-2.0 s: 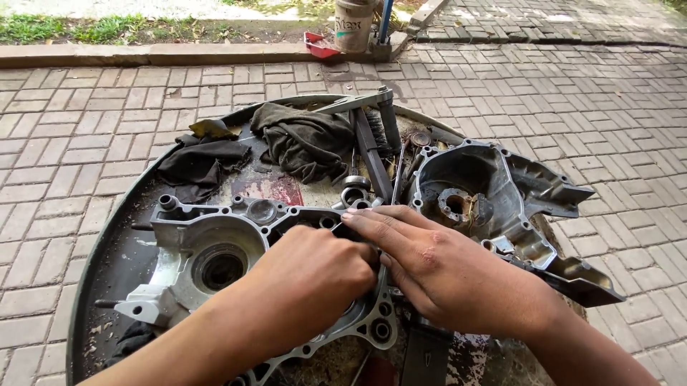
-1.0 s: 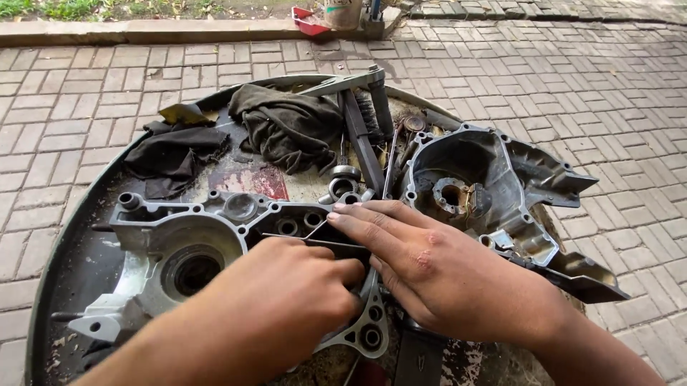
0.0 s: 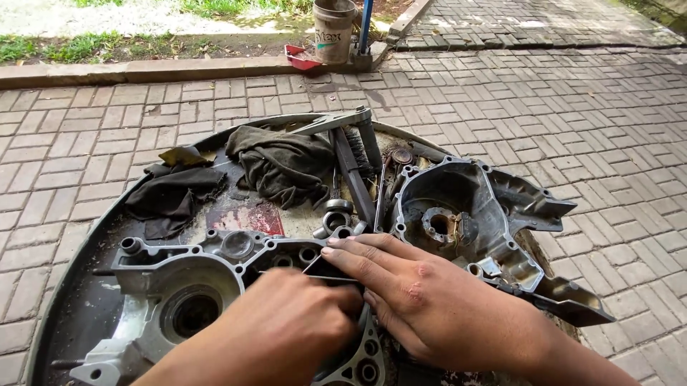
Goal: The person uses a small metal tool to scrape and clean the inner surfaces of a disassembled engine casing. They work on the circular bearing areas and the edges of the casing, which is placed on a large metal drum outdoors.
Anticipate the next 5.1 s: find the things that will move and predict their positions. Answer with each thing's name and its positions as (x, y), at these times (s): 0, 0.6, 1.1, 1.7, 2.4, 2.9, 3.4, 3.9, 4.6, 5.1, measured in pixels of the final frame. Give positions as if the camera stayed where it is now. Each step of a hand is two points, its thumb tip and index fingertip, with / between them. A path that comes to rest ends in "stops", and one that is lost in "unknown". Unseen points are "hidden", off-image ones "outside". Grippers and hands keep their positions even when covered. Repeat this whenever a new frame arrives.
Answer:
left hand: (321, 332)/(318, 337) (316, 321)/(327, 328) (296, 297)/(295, 303) (307, 307)/(309, 322) (316, 308)/(314, 326) (316, 335)/(319, 350) (341, 331)/(328, 337) (302, 332)/(309, 344) (316, 349)/(319, 355) (321, 328)/(328, 326)

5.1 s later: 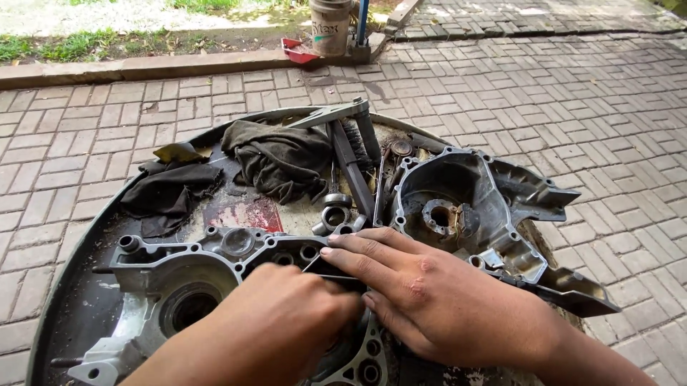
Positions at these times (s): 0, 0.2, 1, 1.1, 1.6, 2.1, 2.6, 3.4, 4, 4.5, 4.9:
left hand: (321, 322)/(328, 321) (323, 336)/(325, 330) (319, 333)/(320, 312) (317, 318)/(325, 309) (330, 320)/(307, 329) (328, 326)/(314, 330) (319, 325)/(313, 317) (326, 320)/(314, 329) (325, 331)/(312, 328) (341, 310)/(340, 312) (323, 313)/(328, 320)
right hand: (364, 301)/(322, 254) (364, 303)/(321, 256) (365, 295)/(324, 246) (365, 292)/(322, 245) (362, 294)/(322, 248) (365, 296)/(323, 250) (367, 298)/(325, 252) (369, 299)/(326, 254) (377, 284)/(330, 232) (390, 289)/(331, 237) (377, 285)/(328, 240)

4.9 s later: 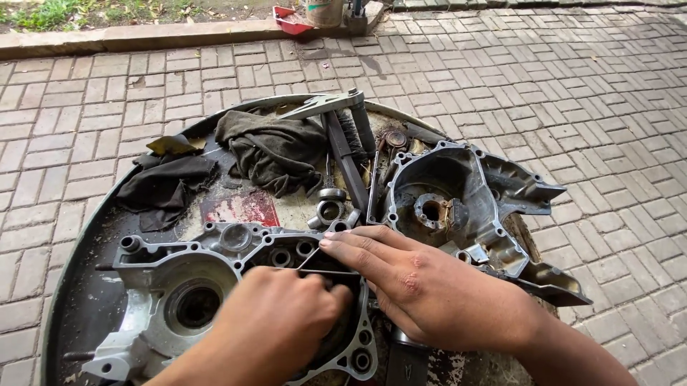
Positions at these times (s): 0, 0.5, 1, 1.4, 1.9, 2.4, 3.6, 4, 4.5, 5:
left hand: (319, 305)/(323, 310) (328, 302)/(328, 305) (299, 298)/(302, 312) (301, 300)/(297, 318) (334, 304)/(328, 316) (290, 302)/(288, 315) (315, 300)/(313, 309) (309, 324)/(307, 328) (317, 300)/(316, 306) (344, 303)/(331, 305)

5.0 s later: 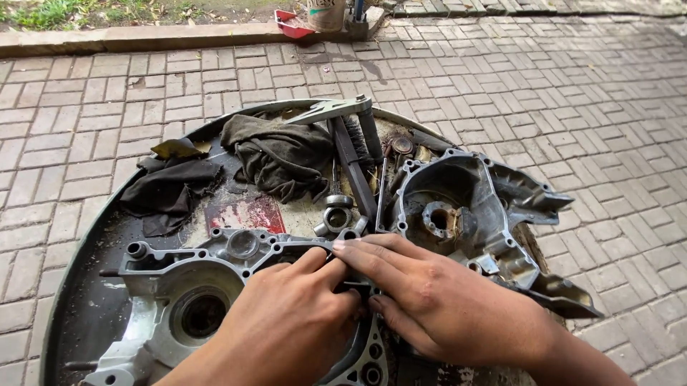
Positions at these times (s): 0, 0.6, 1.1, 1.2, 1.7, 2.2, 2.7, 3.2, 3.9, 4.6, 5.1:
left hand: (352, 313)/(338, 315) (329, 325)/(339, 289) (335, 334)/(334, 329) (348, 335)/(335, 326) (318, 335)/(325, 336) (339, 335)/(336, 332) (335, 328)/(325, 331) (330, 310)/(326, 312) (333, 334)/(319, 340) (330, 323)/(329, 332) (331, 338)/(323, 342)
right hand: (374, 303)/(337, 248) (375, 298)/(331, 250) (369, 300)/(329, 257) (372, 302)/(333, 262) (370, 306)/(334, 265) stops

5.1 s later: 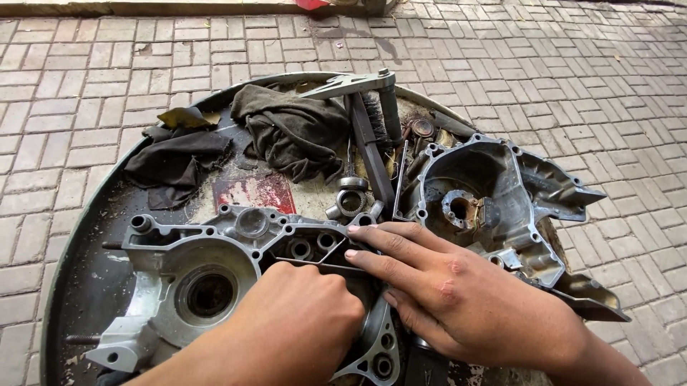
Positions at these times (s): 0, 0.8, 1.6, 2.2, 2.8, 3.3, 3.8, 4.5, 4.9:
left hand: (338, 326)/(330, 329) (343, 297)/(343, 302) (342, 330)/(335, 331) (342, 317)/(337, 323) (343, 306)/(348, 305) (348, 321)/(334, 325) (354, 313)/(333, 316) (353, 314)/(341, 302) (346, 296)/(343, 295)

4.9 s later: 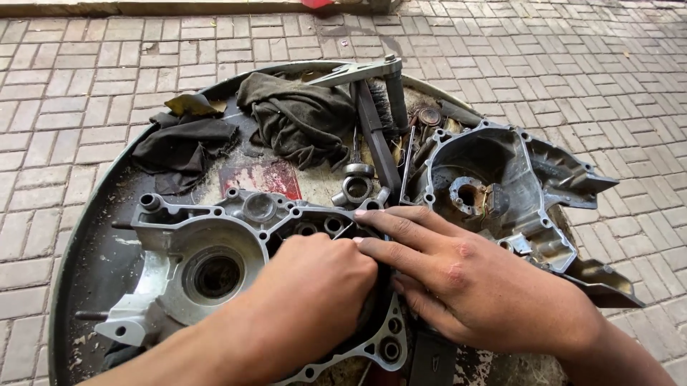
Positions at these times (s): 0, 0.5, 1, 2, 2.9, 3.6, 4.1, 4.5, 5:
small maroon abrasive pad: hidden hidden hidden (335, 229) (371, 267) (366, 229) (361, 359) (329, 327) (338, 310)
left hand: (353, 281)/(350, 281) (354, 287)/(349, 295) (351, 343)/(345, 322) (330, 236)/(313, 240) (364, 288)/(353, 236) (280, 183)/(253, 151) (260, 153)/(236, 119) (293, 222)/(263, 193) (306, 223)/(260, 190)
right hand: (400, 284)/(355, 240) (398, 284)/(356, 241) (390, 280)/(352, 239) (395, 281)/(354, 241) (381, 274)/(380, 258) (373, 229)/(355, 201) (359, 377)/(353, 330) (319, 345)/(329, 314) (322, 317)/(338, 317)

